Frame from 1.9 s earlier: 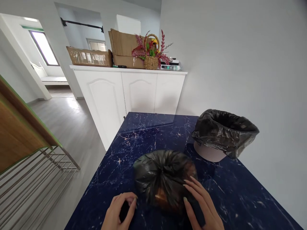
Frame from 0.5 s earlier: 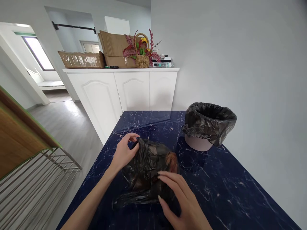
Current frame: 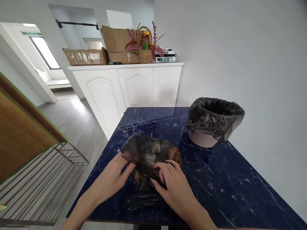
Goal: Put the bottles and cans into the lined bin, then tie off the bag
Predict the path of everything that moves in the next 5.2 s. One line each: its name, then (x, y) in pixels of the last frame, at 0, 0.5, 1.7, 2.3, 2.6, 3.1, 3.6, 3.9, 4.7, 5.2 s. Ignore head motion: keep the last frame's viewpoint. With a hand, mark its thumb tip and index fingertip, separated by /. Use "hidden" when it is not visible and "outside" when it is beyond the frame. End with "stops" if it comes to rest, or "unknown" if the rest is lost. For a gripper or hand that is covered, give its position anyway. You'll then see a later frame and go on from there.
clear bottle with teal cap: hidden hidden (129, 159) (129, 159) (129, 159) (129, 159) (129, 159) (142, 158) (108, 124) (112, 129)
left hand: (133, 161)/(135, 159) (136, 186)/(137, 185) (123, 165)/(124, 159) (119, 165)/(119, 158) (125, 162)/(130, 157) (127, 148)/(129, 143) (129, 162)/(132, 153) (129, 161)/(131, 155) (101, 116)/(96, 107) (110, 121)/(105, 113)
right hand: (155, 180)/(153, 170) (160, 177)/(155, 173) (167, 169)/(160, 156) (176, 170)/(171, 156) (176, 171)/(170, 157) (170, 166)/(168, 148) (182, 172)/(178, 161) (185, 174)/(181, 164) (187, 174)/(184, 165) (188, 173)/(185, 165)

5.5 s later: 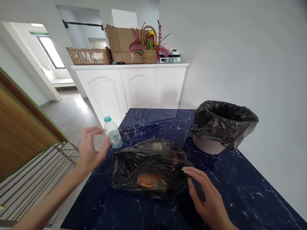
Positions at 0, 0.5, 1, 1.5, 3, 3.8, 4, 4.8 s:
black plastic bag: (150, 167) (154, 167) (155, 163) (154, 164) (154, 165) (160, 169) (158, 170) (149, 169)
clear bottle with teal cap: hidden hidden (147, 153) (136, 143) (102, 146) stops
orange soda can: (176, 160) (176, 160) (176, 160) (176, 160) (176, 160) (171, 160) (169, 155) (83, 181)
left hand: (110, 137)/(107, 130) (141, 160)/(143, 149) (139, 156)/(140, 149) (126, 135)/(122, 130) (97, 139)/(77, 129) (164, 161)/(176, 153) (163, 160)/(169, 146) (86, 180)/(77, 164)
right hand: (188, 183)/(182, 170) (169, 174)/(169, 157) (174, 168)/(170, 149) (176, 168)/(174, 149) (175, 176)/(177, 149) (185, 178)/(178, 147) (185, 174)/(178, 147) (184, 171)/(177, 153)

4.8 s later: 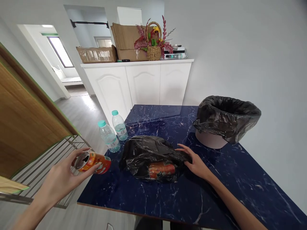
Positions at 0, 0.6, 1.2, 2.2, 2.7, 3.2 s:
black plastic bag: (151, 158) (150, 155) (150, 155) (153, 154) (151, 167) (154, 169)
orange soda can: (94, 163) (104, 155) stops
orange soda can: (162, 170) (162, 170) (162, 170) (152, 175) (117, 181) (83, 186)
left hand: (97, 163)/(89, 150) (108, 156)/(95, 139) (145, 180)/(147, 182) (148, 185)/(148, 165) unknown
right hand: (184, 161)/(178, 145) (185, 160)/(179, 153) (170, 172)/(168, 173) (175, 179)/(167, 171) (172, 181)/(167, 172) (174, 184)/(170, 174)

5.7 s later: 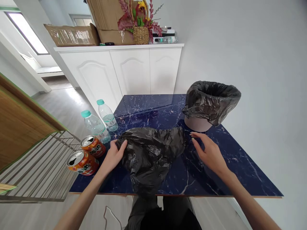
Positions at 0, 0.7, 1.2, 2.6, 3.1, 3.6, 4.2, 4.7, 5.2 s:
black plastic bag: (150, 153) (148, 158) (157, 165) (157, 155) (153, 156) (153, 157) (157, 167) (159, 159) (151, 152)
left hand: (126, 141)/(121, 140) (132, 155)/(132, 150) (137, 163)/(139, 151) (128, 170)/(128, 165) (132, 167)/(138, 155) (126, 200)/(129, 169) (151, 182)/(158, 163) (150, 188)/(155, 163) (146, 146)/(146, 131)
right hand: (194, 140)/(191, 135) (178, 182)/(160, 184) unknown

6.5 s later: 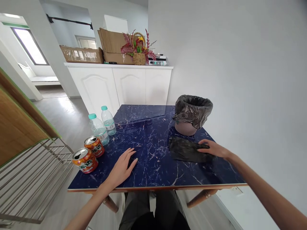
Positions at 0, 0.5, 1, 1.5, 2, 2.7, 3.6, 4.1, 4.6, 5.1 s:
black plastic bag: (189, 149) (206, 151) (210, 151) (205, 153) stops
small bin with black liner: (191, 115) (191, 115) (191, 115) (191, 115) (185, 116) (157, 132) (159, 127) stops
left hand: (136, 161)/(137, 153) (138, 161)/(137, 153) (138, 160)/(138, 152) (136, 162)/(137, 154) (135, 164)/(136, 156) (134, 165)/(137, 158) (154, 146)/(146, 153) (133, 144)/(131, 142) (160, 142)/(141, 125) (114, 109)/(110, 105)
right hand: (198, 148)/(199, 145) (190, 147)/(187, 140) (186, 147)/(184, 138) (193, 136)/(190, 127) (185, 109)/(187, 108) (173, 132)/(172, 123) (178, 161)/(174, 162) (183, 140)/(182, 134) (179, 123)/(173, 117) (185, 156)/(180, 155)

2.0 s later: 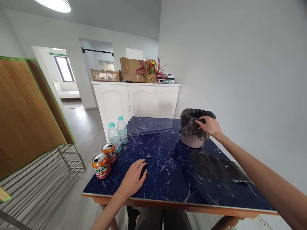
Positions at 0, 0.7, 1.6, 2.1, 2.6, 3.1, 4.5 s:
clear bottle with teal cap: (122, 130) (122, 130) (122, 130) (122, 130) (122, 130) (122, 130) (165, 115)
small bin with black liner: (196, 128) (169, 139) (171, 136) stops
left hand: (146, 171)/(148, 164) (146, 172)/(148, 165) (166, 153)/(159, 160) (146, 150)/(144, 149) (172, 150)/(153, 133) (131, 118)/(128, 114) (175, 104)/(171, 102)
right hand: (196, 120)/(197, 120) (185, 139)/(184, 131) (190, 171)/(186, 173) (195, 150)/(194, 144) (190, 132)/(183, 127) (197, 168)/(192, 166) (194, 169)/(189, 171)

